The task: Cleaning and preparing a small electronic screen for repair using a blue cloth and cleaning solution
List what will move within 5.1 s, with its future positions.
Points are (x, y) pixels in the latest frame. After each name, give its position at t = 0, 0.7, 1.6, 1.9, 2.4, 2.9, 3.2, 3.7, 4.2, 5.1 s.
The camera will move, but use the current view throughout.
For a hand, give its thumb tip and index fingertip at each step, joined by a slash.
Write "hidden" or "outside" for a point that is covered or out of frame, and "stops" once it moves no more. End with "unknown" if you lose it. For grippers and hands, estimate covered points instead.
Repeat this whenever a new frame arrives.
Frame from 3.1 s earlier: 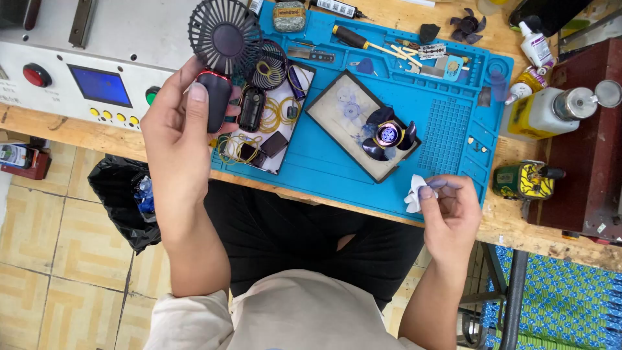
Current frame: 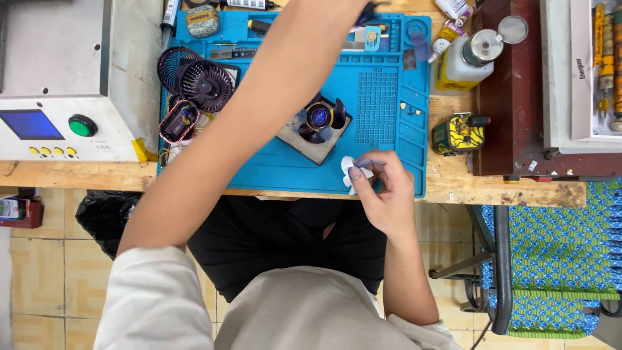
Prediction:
crumpled white, blue-stained wipe: (352, 172) (355, 159) (494, 44) (495, 38) (497, 40) (491, 39) (494, 38) (402, 71) (308, 123) (322, 117)
large fan propeller with blue and gold hub: (320, 117) (324, 115) (167, 91) (182, 104) stops
small dark fan propeller: (366, 13) hidden (298, 127) (298, 127) (298, 127) (314, 128) (302, 120) (295, 123) (294, 127) (290, 124)
left hand: (323, 24)/(368, 14) (342, 133)/(322, 79) (188, 92)/(123, 47) (194, 105)/(169, 67) (248, 127)/(242, 114) (322, 144)/(298, 122) (304, 129)/(296, 120) (296, 135)/(286, 119) (294, 138)/(289, 124) (288, 137)/(284, 128)
right hand: (352, 170)/(359, 166) (359, 157)/(363, 148) (499, 45)/(507, 28) (499, 29)/(505, 37) (504, 44)/(508, 31) (494, 42)/(498, 31) (495, 36)/(497, 29) (409, 72)/(417, 60) (307, 128)/(310, 118) (331, 118)/(336, 114)

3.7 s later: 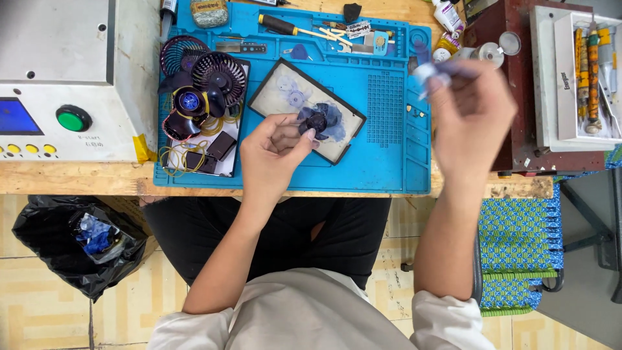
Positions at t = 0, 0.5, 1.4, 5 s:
crumpled white, blue-stained wipe: (425, 76) (328, 123) (341, 117) hidden
right hand: (430, 77)/(441, 67) (326, 128)/(331, 118) (351, 118)/(355, 114) unknown

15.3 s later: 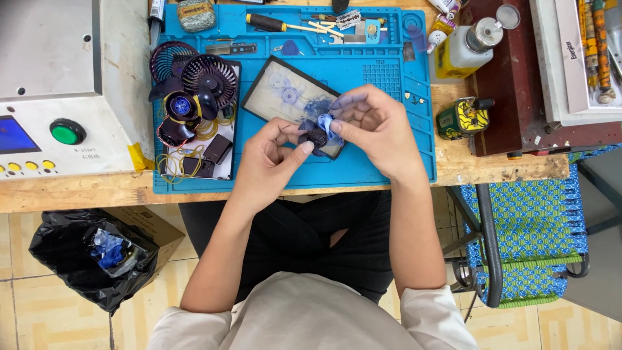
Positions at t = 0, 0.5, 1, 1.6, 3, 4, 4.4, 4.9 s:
crumpled white, blue-stained wipe: (327, 124) (331, 129) (329, 133) (328, 130) (332, 142) (330, 137) (332, 136) (335, 120)
right hand: (331, 123)/(337, 104) (333, 121)/(333, 111) (334, 130)/(329, 129) (331, 128)/(326, 125) (336, 138)/(333, 137) (331, 134)/(330, 133) (334, 132)/(330, 133) (343, 119)/(343, 109)

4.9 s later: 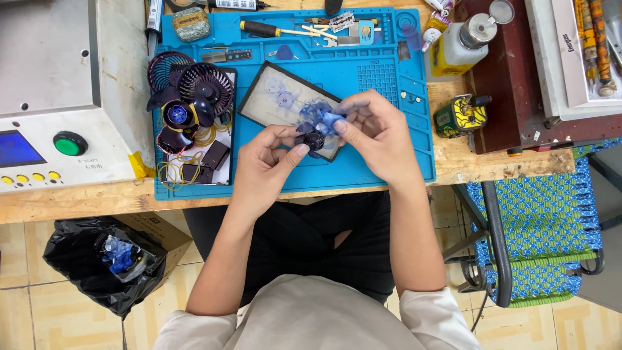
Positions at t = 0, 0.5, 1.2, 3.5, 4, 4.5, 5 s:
crumpled white, blue-stained wipe: (330, 122) (328, 132) (324, 146) hidden hidden (366, 125) (319, 127)
small dark fan propeller: (312, 139) (312, 139) (311, 142) hidden hidden (342, 123) (311, 146)
right hand: (339, 121)/(338, 112) (339, 120)/(329, 123) (328, 140)/(325, 134) unknown

